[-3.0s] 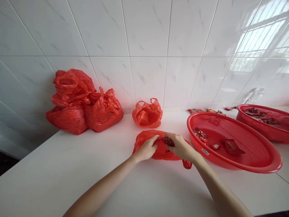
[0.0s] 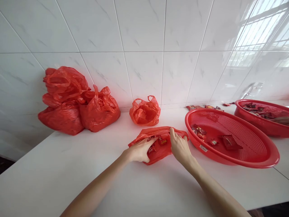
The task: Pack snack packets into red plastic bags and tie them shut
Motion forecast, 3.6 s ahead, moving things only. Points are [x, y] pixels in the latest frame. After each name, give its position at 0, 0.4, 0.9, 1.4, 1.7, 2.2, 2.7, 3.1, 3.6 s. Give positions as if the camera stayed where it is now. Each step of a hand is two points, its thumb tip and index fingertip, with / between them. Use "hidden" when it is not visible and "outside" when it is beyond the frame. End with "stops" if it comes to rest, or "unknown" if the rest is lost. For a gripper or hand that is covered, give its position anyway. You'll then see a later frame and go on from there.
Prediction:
left hand: [146, 161]/[157, 138] [155, 151]/[158, 148] [146, 155]/[149, 155] [147, 149]/[149, 149] [147, 155]/[146, 155] [151, 155]/[155, 152] [156, 145]/[152, 151] [156, 148]/[158, 148] [155, 148]/[159, 139]
right hand: [178, 142]/[169, 133] [168, 146]/[162, 147] [170, 148]/[164, 148] [168, 148]/[164, 149] [168, 148]/[164, 148] [167, 146]/[163, 147] [163, 149]/[161, 151] [161, 147]/[164, 151] [164, 145]/[158, 143]

